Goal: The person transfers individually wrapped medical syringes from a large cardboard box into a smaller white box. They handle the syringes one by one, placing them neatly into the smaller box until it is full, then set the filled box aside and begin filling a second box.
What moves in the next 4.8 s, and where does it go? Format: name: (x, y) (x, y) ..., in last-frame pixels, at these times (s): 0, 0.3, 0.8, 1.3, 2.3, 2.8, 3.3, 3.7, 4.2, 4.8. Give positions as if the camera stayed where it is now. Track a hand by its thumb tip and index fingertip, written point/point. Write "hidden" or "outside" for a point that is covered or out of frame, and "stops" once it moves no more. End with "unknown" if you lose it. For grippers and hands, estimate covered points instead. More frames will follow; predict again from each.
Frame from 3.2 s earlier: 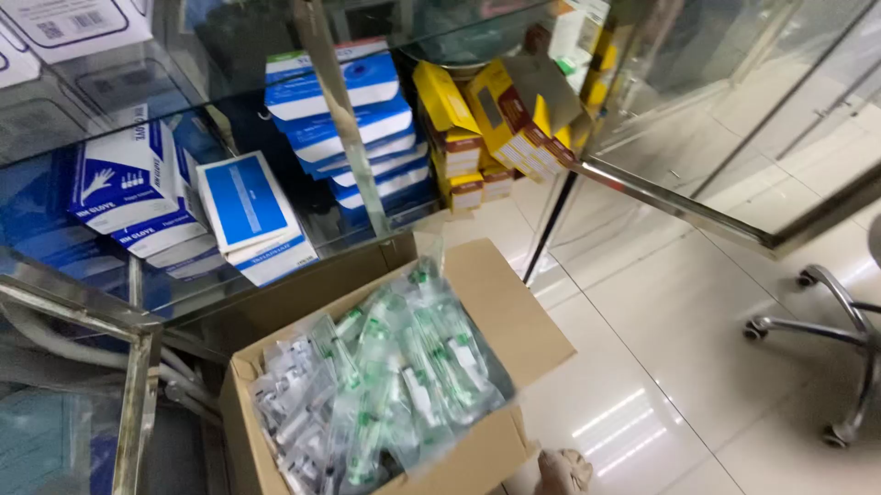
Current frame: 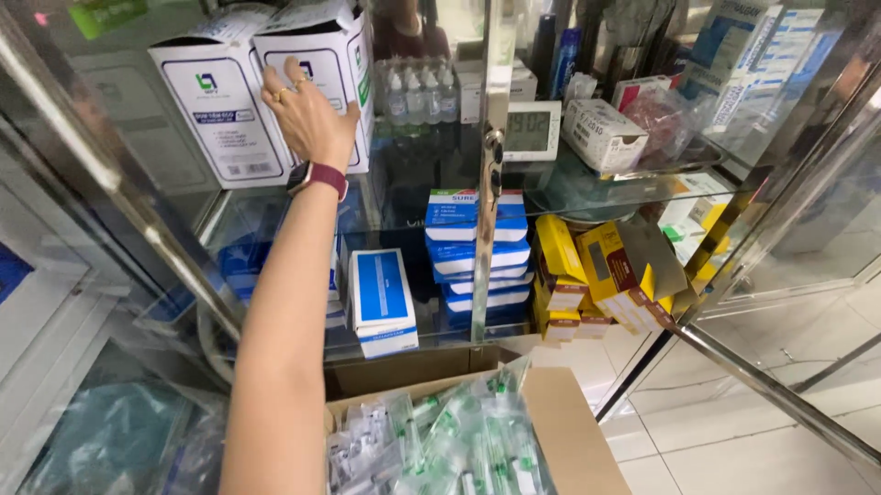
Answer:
white syringe box with flip lid: (319, 89) (312, 104) (307, 162) (318, 453) (317, 482) (367, 458) (352, 459) (375, 459) stops
wrapped syringe: hidden hidden hidden hidden hidden hidden (478, 434) (411, 435) (390, 441) (390, 441)
left hand: (354, 106)/(297, 62) (345, 92)/(306, 42) (340, 136)/(307, 103) outside outside outside/(332, 489) outside outside outside outside

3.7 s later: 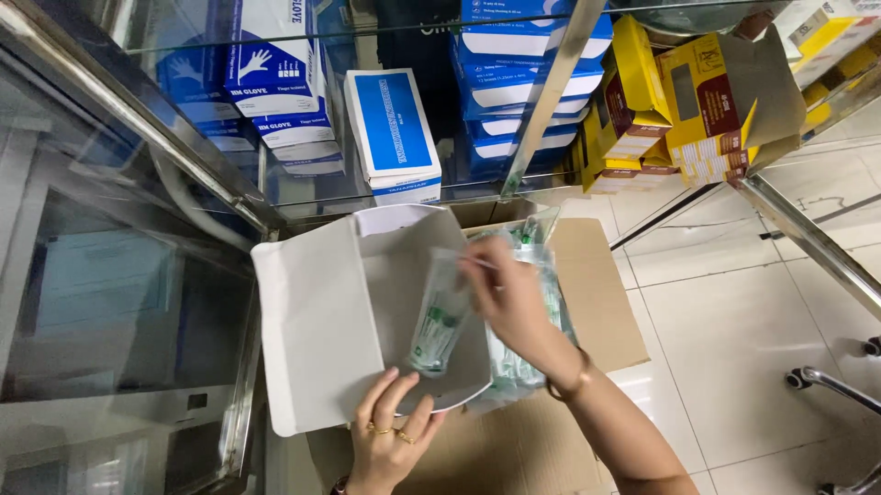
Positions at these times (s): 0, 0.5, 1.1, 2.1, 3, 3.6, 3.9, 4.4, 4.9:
wrapped syringe: (440, 313) (413, 319) (413, 319) (413, 319) hidden hidden hidden hidden hidden
wrapped syringe: hidden hidden hidden (464, 273) (421, 322) (421, 322) (421, 322) hidden hidden
wrapped syringe: hidden hidden hidden hidden (523, 288) (527, 301) (548, 289) (421, 326) (421, 326)
left hand: (438, 405)/(425, 399) (447, 405)/(442, 400) (446, 403)/(438, 399) (454, 403)/(447, 401) (454, 406)/(448, 402) (452, 403)/(446, 402) stops
right hand: (475, 262)/(480, 249) (517, 281)/(534, 276) (506, 328)/(509, 312) (451, 294)/(483, 239) (507, 319)/(547, 275) (517, 320)/(537, 275) (527, 286)/(555, 248) (463, 296)/(472, 260) (496, 328)/(528, 296)

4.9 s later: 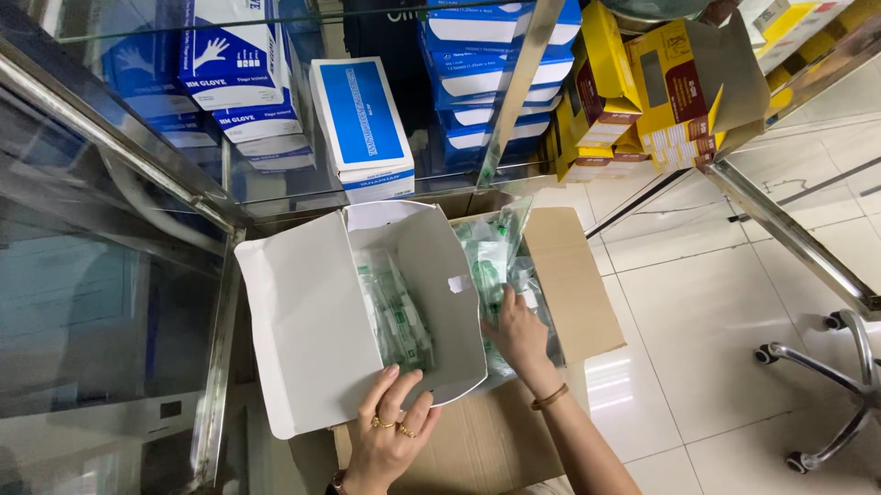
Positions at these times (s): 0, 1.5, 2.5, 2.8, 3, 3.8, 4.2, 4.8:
wrapped syringe: hidden hidden (444, 302) (401, 317) stops
wrapped syringe: hidden hidden hidden hidden hidden (517, 290) (398, 303) hidden
right hand: (481, 319)/(512, 286) (502, 271)/(511, 257) (454, 293)/(465, 239) (491, 266)/(497, 254) (481, 307)/(496, 302) (512, 315)/(529, 280) (453, 316)/(459, 274) (469, 300)/(499, 256)

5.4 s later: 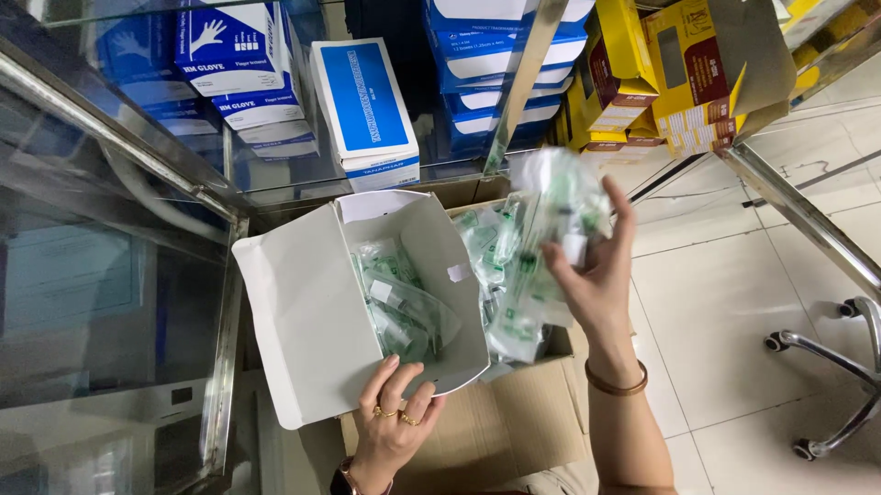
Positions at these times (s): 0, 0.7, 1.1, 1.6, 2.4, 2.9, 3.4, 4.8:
bunch of wrapped syringes: (546, 245) (436, 226) (406, 284) (397, 304) (397, 304) hidden hidden hidden
wrapped syringe: hidden hidden hidden hidden (550, 339) (401, 291) (401, 291) hidden
wrapped syringe: hidden hidden hidden hidden hidden (505, 240) (505, 241) (382, 315)
right hand: (537, 253)/(586, 188) (441, 243)/(491, 164) (404, 289)/(425, 206) (489, 291)/(517, 262) (535, 350)/(521, 291) (503, 236)/(513, 223) (507, 252)/(529, 222) (483, 269)/(496, 270)

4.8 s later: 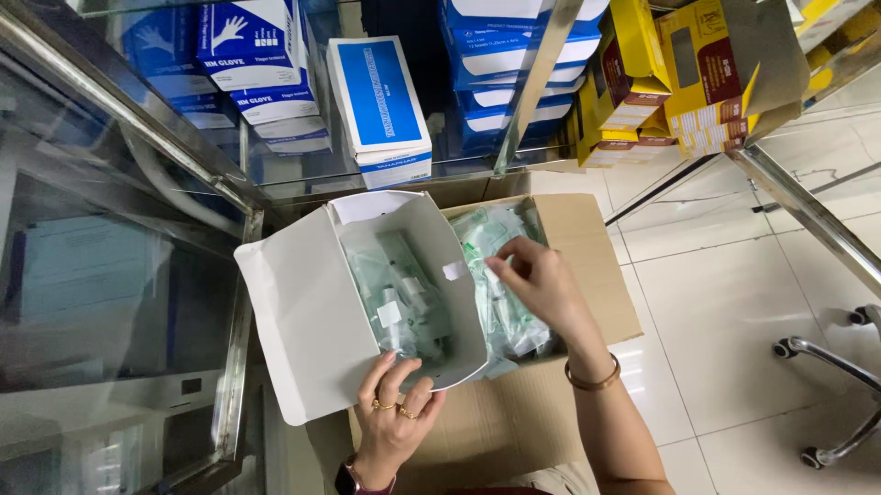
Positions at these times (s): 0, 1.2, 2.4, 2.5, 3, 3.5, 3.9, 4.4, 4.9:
white syringe box with flip lid: (366, 304) (363, 305) (361, 305) (354, 298) (314, 308) stops
wrapped syringe: hidden (548, 279) (407, 303) (407, 303) (407, 303) (407, 303) hidden hidden hidden
wrapped syringe: hidden hidden hidden hidden hidden (454, 236) (352, 301) stops
left hand: (435, 382)/(427, 381) (432, 382)/(425, 382) (427, 383)/(419, 383) (411, 384)/(404, 387) (368, 388)/(358, 394) (381, 387)/(368, 389) stops
right hand: (486, 266)/(499, 267) (552, 308)/(543, 288) (468, 295)/(468, 273) (491, 283)/(493, 270) (435, 296)/(460, 252) (483, 283)/(491, 263) (419, 337)/(432, 295) (470, 281)/(444, 262) (516, 281)/(518, 263)

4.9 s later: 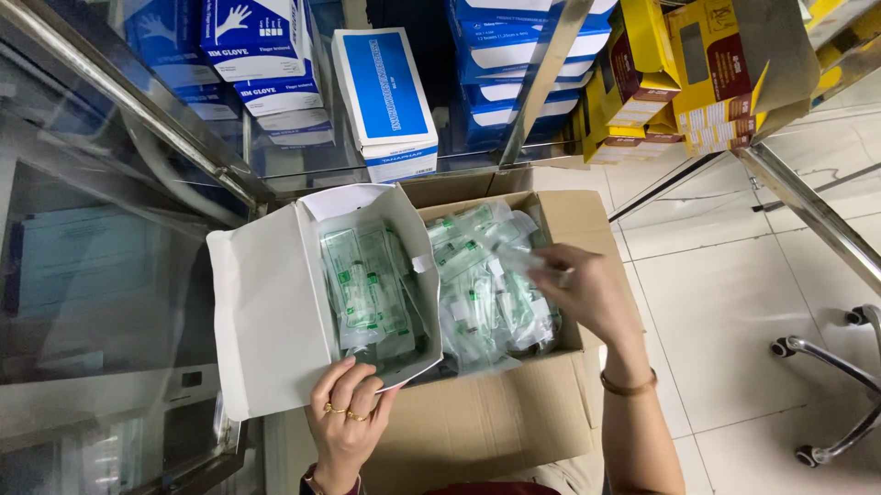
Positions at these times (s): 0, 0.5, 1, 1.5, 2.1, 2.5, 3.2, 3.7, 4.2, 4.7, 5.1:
wrapped syringe: (512, 256) (397, 291) (397, 291) (397, 291) (397, 291) (397, 291) (397, 291) hidden hidden hidden hidden
wrapped syringe: hidden hidden hidden (486, 246) (496, 262) (475, 236) (459, 235) (412, 297) (412, 297) (412, 297) hidden
wrapped syringe: hidden hidden hidden hidden hidden hidden hidden hidden (483, 266) (447, 256) (385, 292)
left hand: (392, 380)/(379, 381) (414, 374)/(401, 374) stops
right hand: (528, 280)/(530, 262) (490, 287)/(479, 256) (486, 264)/(458, 229) (492, 274)/(481, 247) (533, 275)/(519, 251) (495, 281)/(484, 287) (463, 274)/(466, 238) (464, 250)/(471, 215) (499, 259)/(501, 242) (503, 294)/(502, 281) (489, 286)/(493, 265)

